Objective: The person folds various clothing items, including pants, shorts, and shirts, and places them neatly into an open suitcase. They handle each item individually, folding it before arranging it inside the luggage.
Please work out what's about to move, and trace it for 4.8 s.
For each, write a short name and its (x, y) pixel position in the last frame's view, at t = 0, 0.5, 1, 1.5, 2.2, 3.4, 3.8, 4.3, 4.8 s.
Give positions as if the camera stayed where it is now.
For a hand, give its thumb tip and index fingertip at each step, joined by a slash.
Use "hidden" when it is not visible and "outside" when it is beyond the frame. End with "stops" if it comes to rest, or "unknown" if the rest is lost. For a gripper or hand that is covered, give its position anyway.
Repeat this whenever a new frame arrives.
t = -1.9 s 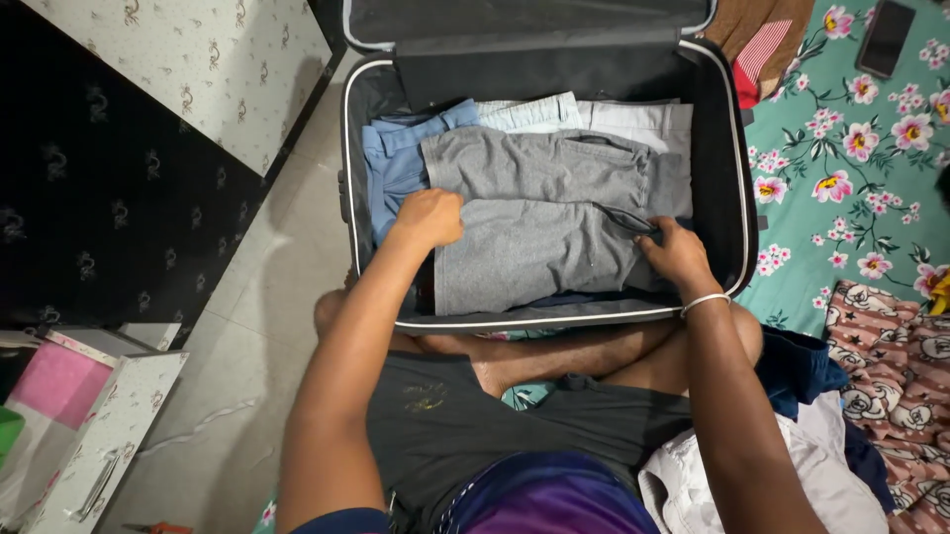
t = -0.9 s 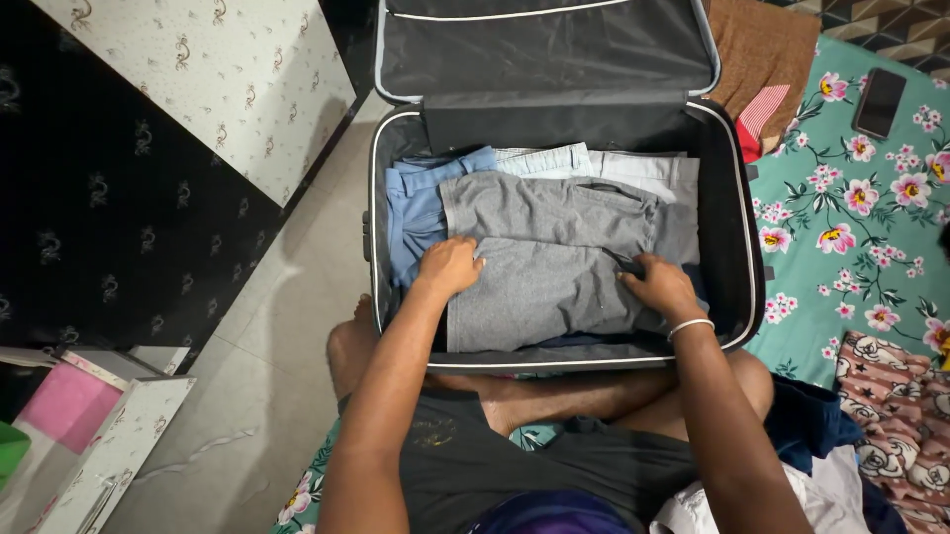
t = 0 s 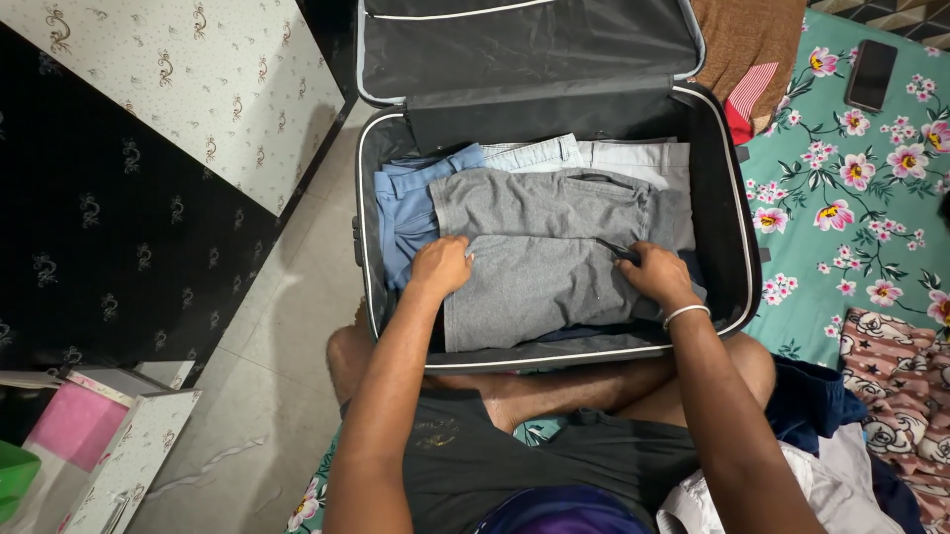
gray shorts: (555, 254) (558, 254) (555, 253) (551, 251) (554, 254) (543, 227) (537, 226) stops
left hand: (470, 257)/(462, 251) (463, 245)/(456, 240) (458, 240)/(448, 238) (453, 244)/(448, 235) (464, 246)/(452, 244) (440, 181)/(427, 179) (439, 187)/(426, 177) (447, 194)/(432, 172) (446, 193)/(435, 176)
right hand: (618, 264)/(633, 252) (648, 244)/(650, 241) (641, 245)/(649, 238) (643, 242)/(647, 233) (645, 248)/(651, 237) (636, 174)/(641, 165) (624, 182)/(637, 161) (619, 193)/(633, 170) (620, 193)/(632, 173)

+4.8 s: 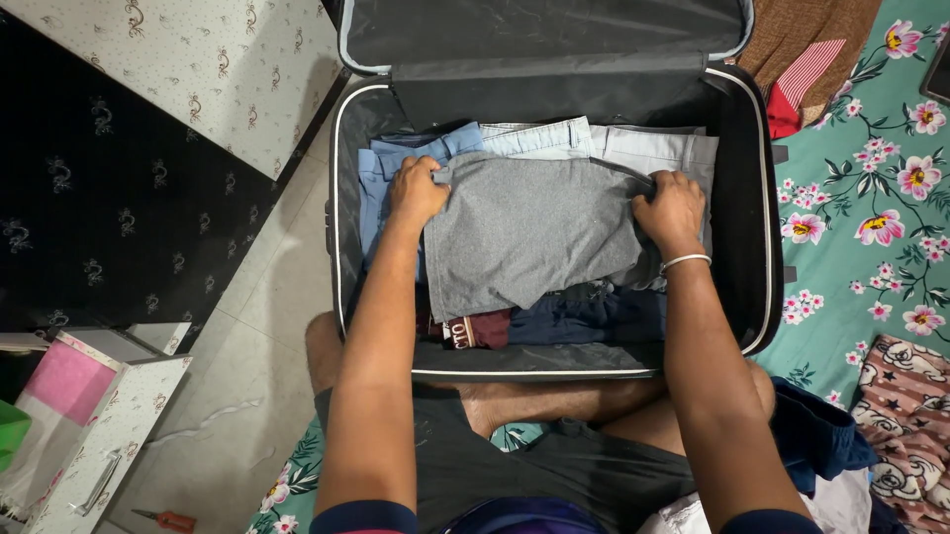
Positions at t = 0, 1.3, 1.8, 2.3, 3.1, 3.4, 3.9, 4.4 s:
gray shorts: (542, 230) (542, 250) (542, 251) (540, 241) (547, 239) (545, 239) (540, 238) (537, 241)
left hand: (446, 187)/(437, 167) (409, 302)/(415, 294) (427, 249)/(412, 234) (428, 184)/(399, 170) (426, 189)/(405, 186) (421, 183)/(404, 175) (417, 181)/(399, 165) (509, 236)/(499, 191)
right hand: (639, 201)/(657, 179) (650, 312)/(647, 291) (676, 230)/(691, 223) (662, 205)/(686, 216) (696, 197)/(718, 209) (687, 208)/(712, 219) (679, 209)/(706, 221) (564, 247)/(590, 200)

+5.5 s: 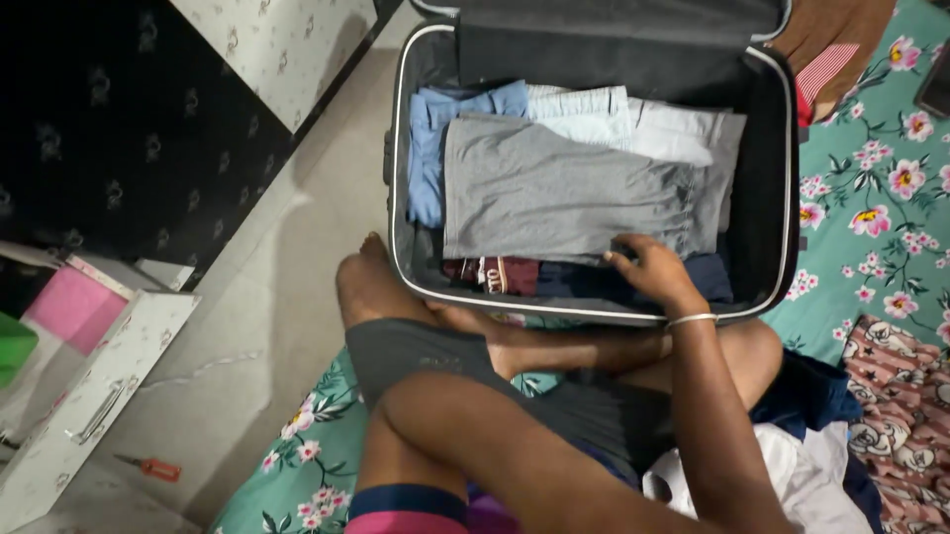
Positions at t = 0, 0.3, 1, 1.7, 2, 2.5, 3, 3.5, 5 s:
left hand: outside outside outside (511, 170)/(540, 176) (527, 177)/(519, 197) (491, 190)/(480, 186) (466, 183)/(443, 171) (461, 180)/(431, 169) (484, 167)/(478, 151)
right hand: (607, 259)/(619, 243) (602, 260)/(611, 244) (604, 259)/(614, 244) (598, 260)/(607, 247) (602, 260)/(610, 246) (583, 229)/(593, 212) (570, 225)/(577, 219) (570, 223)/(579, 219) (552, 235)/(546, 211)

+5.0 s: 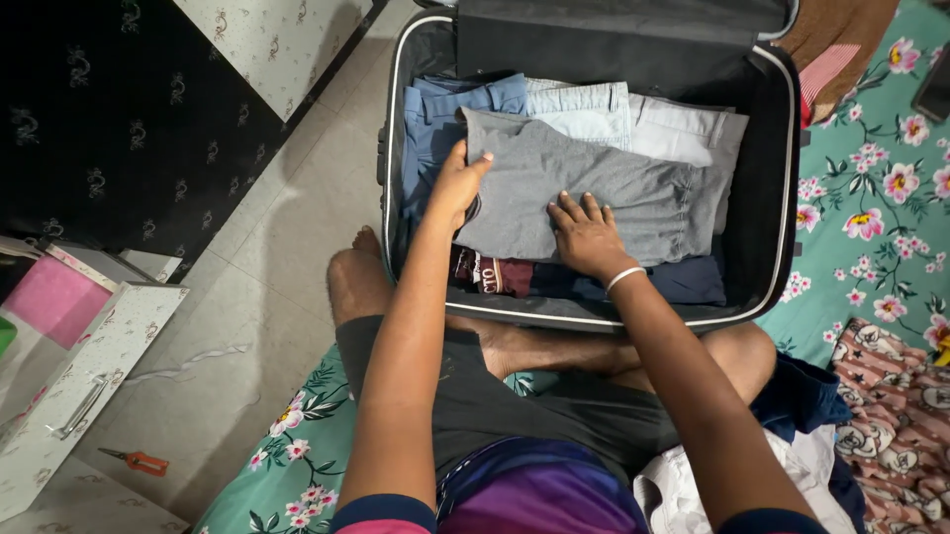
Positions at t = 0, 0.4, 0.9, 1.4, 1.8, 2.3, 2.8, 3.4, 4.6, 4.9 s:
gray shorts: (588, 193) (600, 196) (603, 202) (611, 201) (607, 202) (606, 200) (606, 199) (603, 193) (622, 222) (623, 223)
left hand: (491, 156)/(485, 138) (539, 198)/(524, 154) (541, 206)/(541, 172) (542, 235)/(532, 200) (539, 275)/(535, 232) (530, 274)/(531, 267) (543, 240)/(516, 234) (530, 258)/(520, 247) (541, 229)/(525, 205) (540, 213)/(518, 193)
right hand: (558, 231)/(553, 204) (556, 214)/(559, 199) (577, 202)/(568, 204) (591, 195)/(601, 191) (588, 172)/(627, 142) (575, 180)/(588, 154) (556, 159)/(572, 127) (542, 125)/(549, 123) (570, 248)/(577, 235) (574, 249)/(578, 237)

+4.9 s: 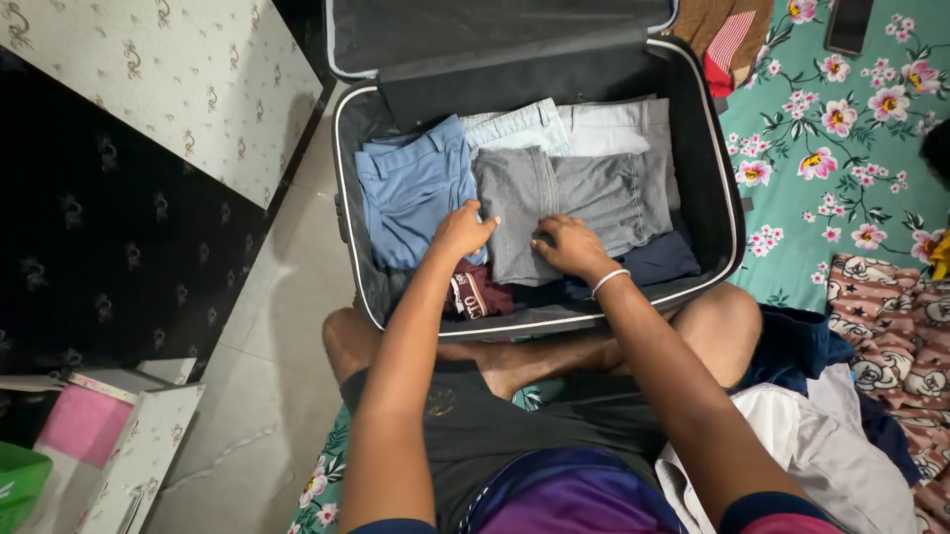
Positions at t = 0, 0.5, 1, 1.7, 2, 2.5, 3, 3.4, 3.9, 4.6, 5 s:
gray shorts: (567, 208) (566, 209) (565, 208) (570, 207) (575, 208) (589, 196) (595, 205) stops
left hand: (497, 218)/(475, 205) (505, 216)/(479, 201) (513, 216)/(497, 202) (519, 192)/(525, 188) (520, 192)/(534, 191) (520, 194)/(526, 198) (529, 208)/(524, 208) (536, 229)/(518, 213) (557, 262)/(550, 206) (555, 273)/(565, 226) (551, 273)/(558, 226)
right hand: (536, 244)/(538, 232) (539, 230)/(542, 226) (526, 225)/(537, 211) (525, 224)/(543, 199) (542, 217)/(545, 226) (600, 198)/(592, 201) (617, 205)/(613, 208) (614, 210)/(617, 216) (620, 192)/(612, 205) (605, 228)/(601, 215) (607, 225)/(629, 192)

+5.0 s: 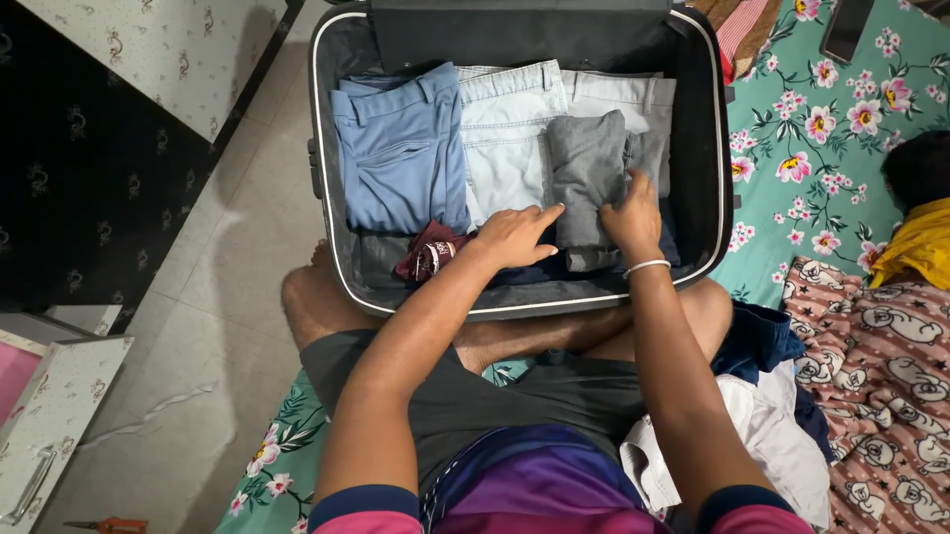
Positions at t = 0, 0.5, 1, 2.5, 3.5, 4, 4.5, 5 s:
gray shorts: (600, 188) (598, 191) (596, 189) (615, 179) (543, 193) (482, 175) (431, 195) (360, 176)
left hand: (551, 253)/(560, 205) (547, 249)/(552, 201) (545, 248)/(548, 201) (546, 236)/(543, 199) (525, 167)/(536, 162) (445, 172)/(424, 137) (402, 222)/(345, 172) (366, 190)/(291, 145)
right hand: (607, 205)/(632, 172) (586, 194)/(608, 176) (599, 196)/(629, 186) (637, 181)/(657, 180) (576, 201)/(596, 180) (531, 193)/(531, 167) (488, 182)/(485, 162) (464, 245)/(454, 210)

